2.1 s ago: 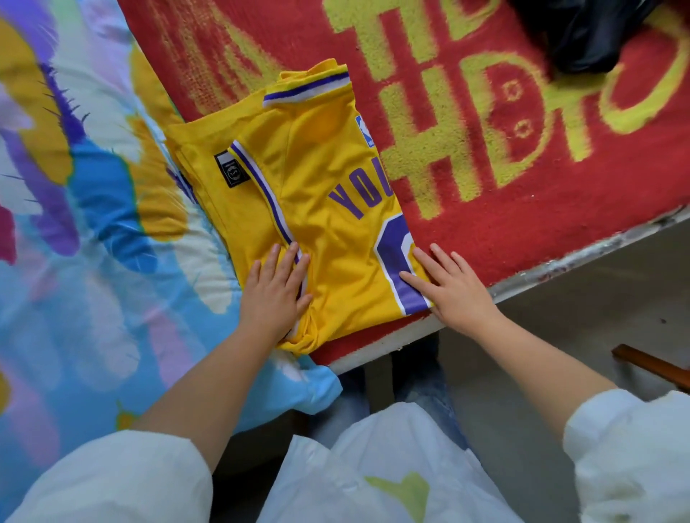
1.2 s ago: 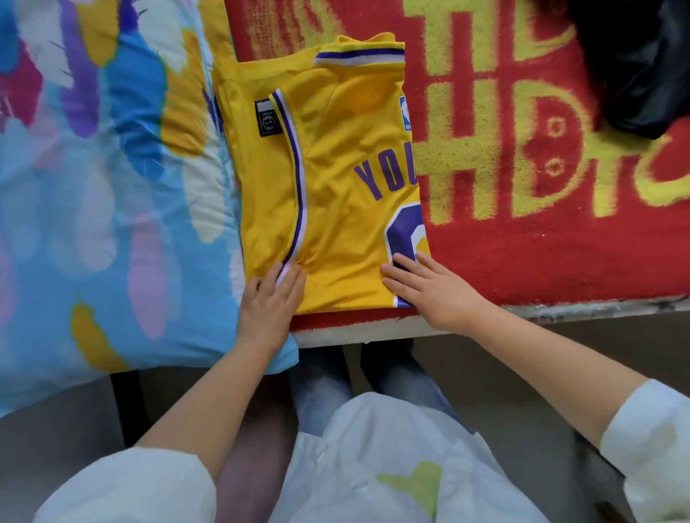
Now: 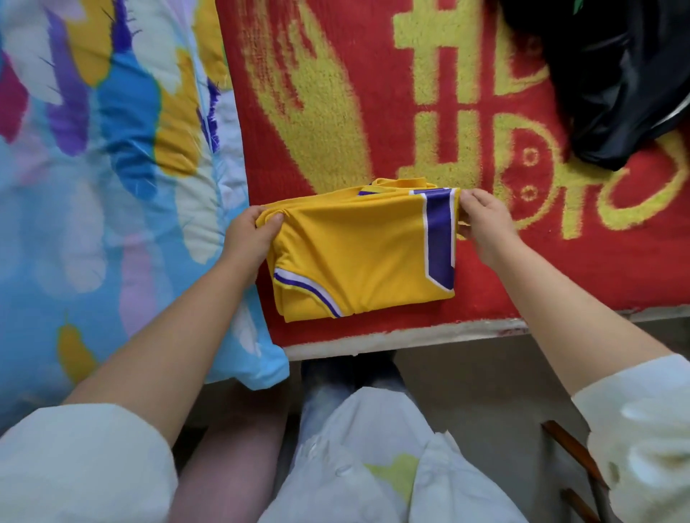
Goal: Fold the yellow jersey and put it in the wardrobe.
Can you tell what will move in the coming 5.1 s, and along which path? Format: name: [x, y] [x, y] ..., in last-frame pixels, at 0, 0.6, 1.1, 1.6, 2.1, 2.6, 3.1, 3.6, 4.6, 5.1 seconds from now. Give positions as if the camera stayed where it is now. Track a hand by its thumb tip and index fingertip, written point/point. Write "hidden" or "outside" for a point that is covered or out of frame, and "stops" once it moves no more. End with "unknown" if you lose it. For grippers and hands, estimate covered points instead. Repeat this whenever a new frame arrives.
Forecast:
yellow basketball jersey: [361, 248] [361, 239] [351, 235] [361, 233] [355, 236] [316, 247] [318, 252] [323, 254] outside outside
left hand: [279, 215]/[281, 215] [267, 192]/[262, 194] [352, 233]/[336, 190] [371, 235]/[360, 197] [337, 236]/[329, 207] [292, 257]/[274, 248] [323, 249]/[260, 227] [332, 283]/[302, 272] outside outside
right hand: [456, 196]/[450, 206] [429, 176]/[433, 176] [385, 216]/[382, 195] [423, 242]/[434, 233] [398, 257]/[403, 228] [342, 291]/[316, 268] [319, 210]/[300, 181] [342, 234]/[354, 233] outside outside

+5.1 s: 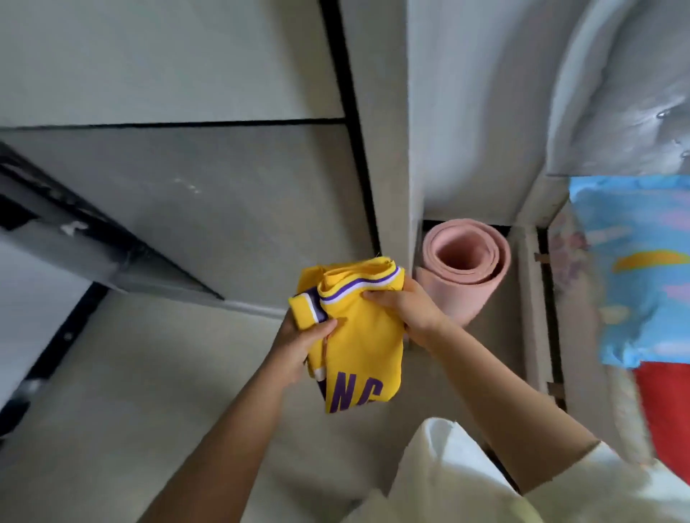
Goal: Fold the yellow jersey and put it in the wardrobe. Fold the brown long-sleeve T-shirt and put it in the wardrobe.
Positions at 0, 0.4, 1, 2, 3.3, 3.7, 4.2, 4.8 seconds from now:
yellow basketball jersey: [353, 332] [190, 322] outside [16, 97] outside outside outside outside
left hand: [347, 327]/[330, 297] [97, 317]/[84, 288] outside outside outside outside outside outside
right hand: [357, 297]/[359, 276] [108, 293]/[116, 273] outside outside outside outside outside outside

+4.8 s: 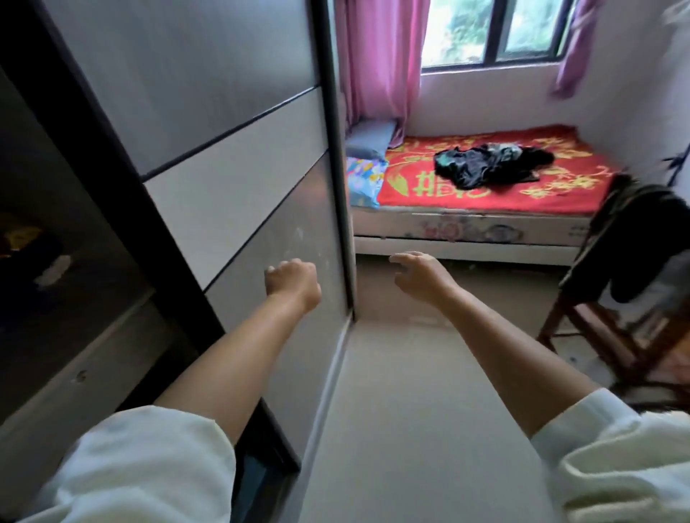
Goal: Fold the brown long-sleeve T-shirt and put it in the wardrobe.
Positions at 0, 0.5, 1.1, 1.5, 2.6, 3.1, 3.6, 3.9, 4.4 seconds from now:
brown long-sleeve T-shirt: [598, 232] [598, 232] [598, 232] [614, 240] [620, 219] [628, 172] [520, 119] [467, 110] [437, 136]
left hand: [309, 278]/[303, 272] [497, 197]/[491, 202] [598, 193]/[598, 196] [663, 185]/[634, 196] [663, 132]/[667, 130] [628, 100]/[617, 99] [495, 94]/[501, 95] [454, 95]/[460, 99] [432, 101]/[437, 95]
right hand: [397, 275]/[388, 258] [587, 204]/[577, 198] [686, 198]/[686, 198] [678, 200]/[673, 222] [675, 222]/[686, 221] outside [533, 57]/[533, 58] [485, 76]/[486, 75] [446, 113]/[441, 113]

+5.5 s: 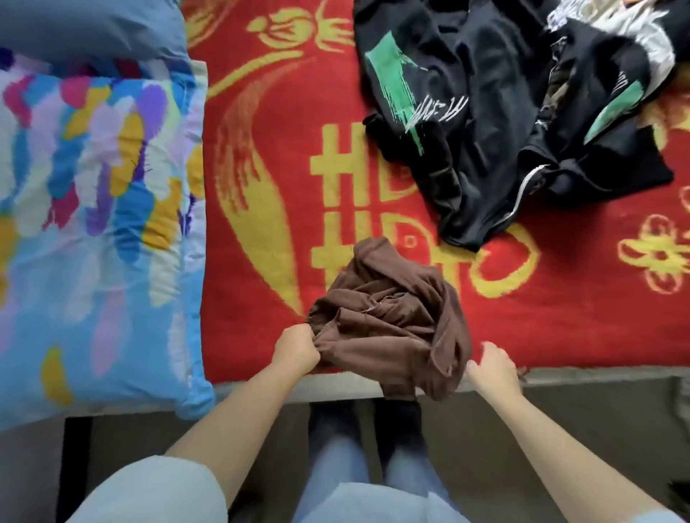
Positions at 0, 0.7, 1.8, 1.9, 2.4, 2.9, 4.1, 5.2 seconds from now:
brown long-sleeve T-shirt: [390, 320] [370, 310] [372, 310] [376, 310] [434, 319] hidden [287, 410] [302, 247]
left hand: [310, 350]/[314, 344] [320, 367]/[314, 350] [305, 342]/[291, 334] [304, 327]/[296, 313] [345, 239]/[340, 245] unknown
right hand: [474, 364]/[478, 354] [376, 358]/[373, 364] [396, 367]/[397, 366] [402, 366]/[411, 383] [583, 335]/[591, 326] unknown

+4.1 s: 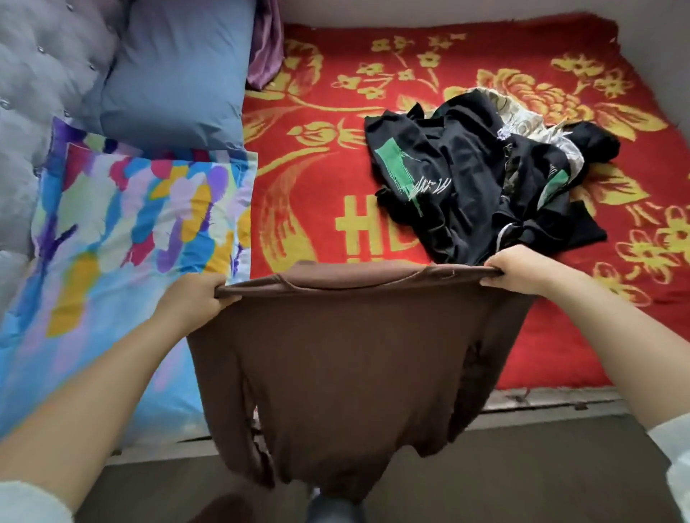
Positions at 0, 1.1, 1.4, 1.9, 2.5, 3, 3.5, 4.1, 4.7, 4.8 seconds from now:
brown long-sleeve T-shirt: [350, 372] [328, 285] [335, 284] [327, 289] [340, 279] [332, 294] stops
left hand: [237, 292]/[215, 298] [260, 228]/[247, 230] [280, 234]/[267, 223] [356, 295]/[343, 271] [289, 289]/[282, 289] [284, 295]/[287, 301] [263, 279]/[262, 280] [270, 264]/[271, 261] [254, 270]/[253, 260] [255, 269]/[251, 259]
right hand: [477, 278]/[486, 280] [380, 214]/[391, 212] [388, 233]/[397, 219] [462, 351]/[461, 355] [347, 273]/[342, 265] [393, 288]/[389, 271] [400, 258]/[398, 259] [410, 222]/[412, 223] [393, 269]/[381, 269] [398, 272]/[386, 275]

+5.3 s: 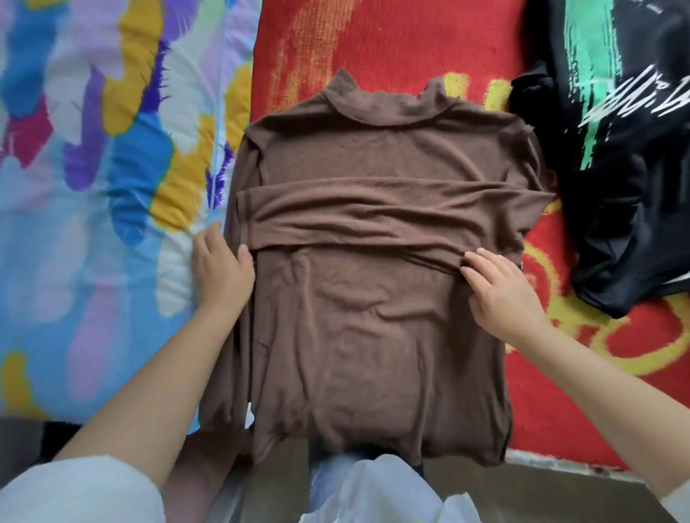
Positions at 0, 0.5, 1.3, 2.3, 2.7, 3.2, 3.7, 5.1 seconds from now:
brown long-sleeve T-shirt: [377, 275] [377, 270] [386, 284] [382, 267] [383, 267] [381, 261] [382, 262] [378, 198]
left hand: [239, 250]/[212, 227] [207, 385]/[202, 389] [401, 273]/[394, 256] [257, 169]/[244, 183] [245, 169]/[233, 164] [294, 400]/[271, 400] [234, 319]/[243, 335] [246, 271]/[248, 280]
right hand: [476, 295]/[470, 282] [377, 349]/[358, 312] [505, 351]/[493, 342] [523, 267]/[536, 276] [514, 227]/[523, 235] [468, 423]/[483, 408] [565, 347]/[526, 311] [528, 264]/[516, 266]

